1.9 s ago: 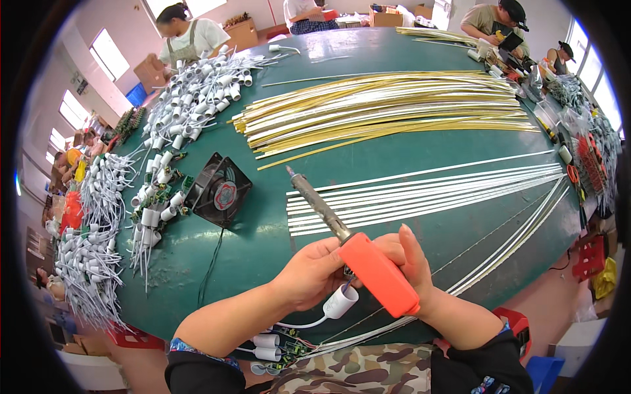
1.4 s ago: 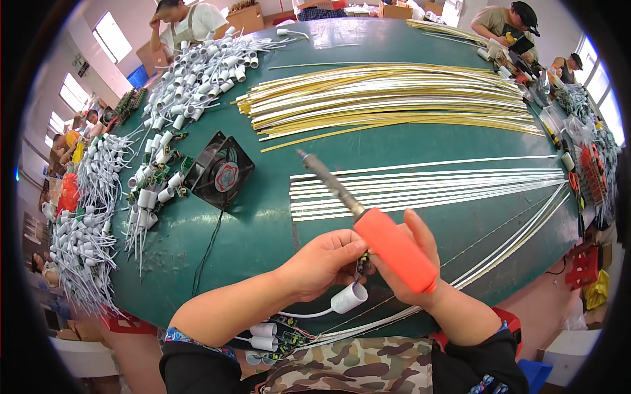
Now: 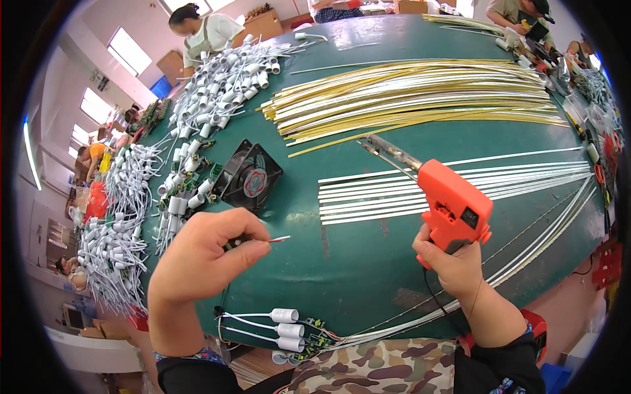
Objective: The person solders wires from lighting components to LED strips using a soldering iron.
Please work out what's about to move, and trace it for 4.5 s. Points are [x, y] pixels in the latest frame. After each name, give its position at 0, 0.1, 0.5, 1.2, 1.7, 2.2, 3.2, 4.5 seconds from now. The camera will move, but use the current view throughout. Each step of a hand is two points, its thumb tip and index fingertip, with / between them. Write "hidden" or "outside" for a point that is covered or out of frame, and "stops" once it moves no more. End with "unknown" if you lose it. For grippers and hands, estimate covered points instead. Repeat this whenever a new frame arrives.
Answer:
orange soldering gun: [452, 202] [450, 201] [445, 208] [407, 227] [392, 242] [403, 237] stops
white socket with circuit board and wires: [235, 243] [249, 252] [285, 272] hidden hidden hidden hidden hidden
left hand: [270, 244]/[269, 245] [275, 250]/[274, 248] [314, 247]/[312, 253] [317, 226]/[310, 231] [317, 228]/[309, 232] [317, 228]/[309, 231] [314, 237]/[310, 232] [316, 227]/[307, 228]
right hand: [417, 247]/[422, 229] [417, 248]/[421, 228] [413, 252]/[417, 228] [400, 263]/[398, 229] [386, 275]/[388, 243] [394, 273]/[397, 241] [397, 269]/[396, 233] [395, 270]/[397, 238]

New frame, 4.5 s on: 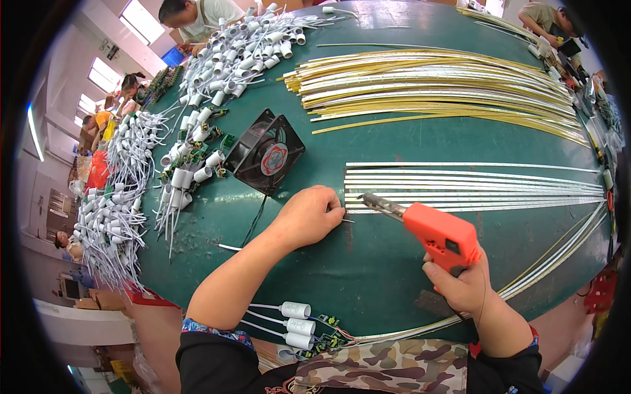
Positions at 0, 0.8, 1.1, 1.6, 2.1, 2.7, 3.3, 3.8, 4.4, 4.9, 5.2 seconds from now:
orange soldering gun: [439, 232] [443, 231] [440, 231] [440, 230] [428, 239] [430, 240] [445, 229] [463, 224] [470, 217] [468, 216] [491, 213]
white socket with circuit board and wires: hidden hidden hidden hidden hidden hidden hidden [322, 234] [295, 303] stops
white socket with circuit board and wires: [202, 174] [202, 174] [202, 174] [202, 174] [202, 174] [202, 174] [202, 174] [202, 174] [205, 175] [203, 189] [260, 249]
white LED strip: [478, 209] [478, 209] [478, 209] [478, 209] [478, 209] [478, 209] [478, 209] [422, 215] [514, 267] stops
left hand: [340, 211]/[330, 212] [339, 212]/[329, 211] [339, 222]/[337, 215] [337, 216]/[341, 212] [334, 220]/[344, 213] [334, 219]/[343, 212] [335, 219]/[344, 212] [317, 245]/[325, 228] [225, 180]/[212, 175] [211, 190]/[210, 188] [251, 245]/[247, 239]
right hand: [424, 270]/[430, 236] [431, 267]/[435, 228] [428, 267]/[435, 231] [426, 266]/[433, 230] [417, 273]/[425, 234] [422, 272]/[429, 235] [435, 266]/[437, 228] [448, 261]/[451, 225] [456, 253]/[465, 212] [454, 254]/[460, 212] [484, 246]/[466, 211]

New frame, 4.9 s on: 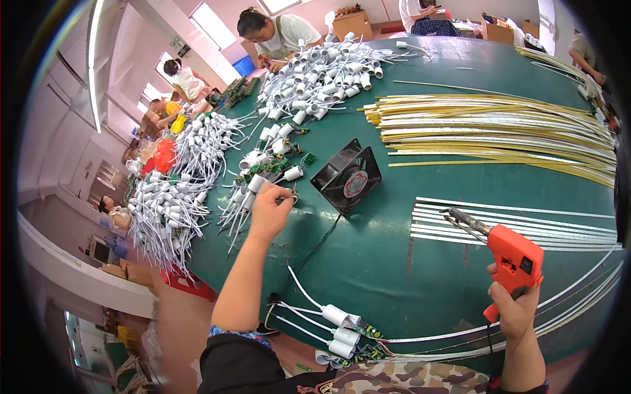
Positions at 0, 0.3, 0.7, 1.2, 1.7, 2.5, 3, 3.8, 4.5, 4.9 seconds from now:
orange soldering gun: [513, 256] [531, 254] [511, 256] [511, 265] [522, 254] [539, 254] [562, 245] [505, 254] [473, 267] [472, 269]
white socket with circuit board and wires: [282, 197] [347, 257] [437, 308] [468, 305] [452, 316] [466, 318] [323, 282] [356, 261] [362, 252] [361, 251]
left hand: [287, 200]/[286, 198] [330, 253]/[327, 248] [438, 274]/[439, 271] [468, 297]/[466, 284] [458, 271]/[464, 266] [476, 299]/[481, 288] [342, 220]/[348, 219] [403, 240]/[397, 245] [404, 239]/[397, 240] [403, 237]/[397, 239]
right hand: [495, 288]/[506, 252] [521, 282]/[511, 251] [473, 295]/[480, 261] [474, 292]/[480, 273] [482, 286]/[493, 257] [494, 285]/[503, 267] [522, 272]/[531, 258] [483, 292]/[489, 253] [461, 299]/[465, 275] [462, 300]/[466, 277]

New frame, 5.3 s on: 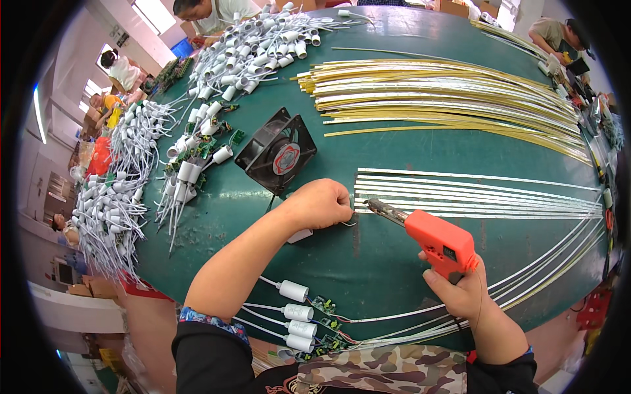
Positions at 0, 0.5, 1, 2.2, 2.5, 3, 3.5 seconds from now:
white socket with circuit board and wires: [301, 235] [298, 235] [295, 238] hidden hidden [331, 215] [337, 208]
left hand: [348, 214]/[339, 217] [347, 214]/[339, 215] [344, 223]/[342, 219] [346, 212]/[340, 212] [345, 212]/[339, 210] [340, 224]/[343, 207] [344, 211]/[340, 210]

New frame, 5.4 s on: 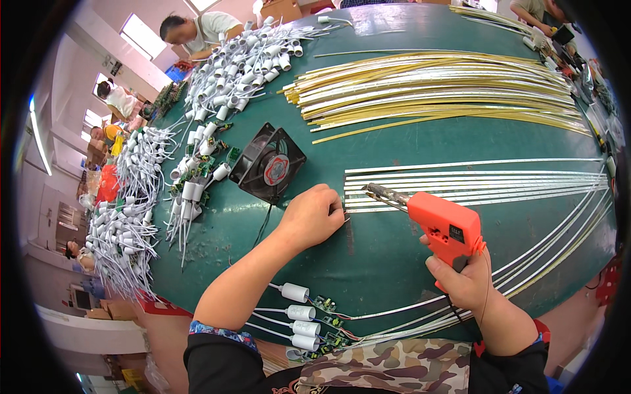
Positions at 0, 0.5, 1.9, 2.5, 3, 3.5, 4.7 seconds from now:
orange soldering gun: [444, 223] [443, 223] [419, 235] [438, 225] [437, 226] [439, 226] [481, 206]
white socket with circuit board and wires: hidden [332, 214] hidden hidden hidden [313, 212] [296, 293]
left hand: [338, 212]/[332, 213] [334, 218]/[334, 211] [336, 218]/[343, 212] [337, 218]/[342, 212] [337, 217]/[341, 213] [315, 225]/[315, 205] [207, 192]/[199, 185]
right hand: [429, 263]/[433, 231] [431, 264]/[434, 228] [413, 270]/[415, 238] [426, 263]/[430, 229] [426, 263]/[430, 228] [430, 262]/[433, 230] [465, 247]/[473, 200]

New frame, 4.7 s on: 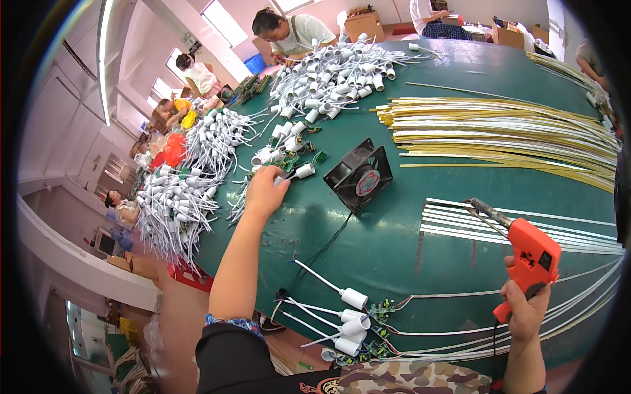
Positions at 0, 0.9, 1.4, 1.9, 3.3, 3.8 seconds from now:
orange soldering gun: [532, 253] [540, 249] [538, 249] [542, 248] [540, 245] [545, 250]
black square fan: [358, 176] [404, 204] [368, 172] [382, 168] stops
left hand: [294, 184]/[288, 176] [403, 242]/[396, 214] [339, 167]/[341, 166] [381, 187]/[379, 177] [426, 203]/[414, 193] [362, 259]/[360, 254]

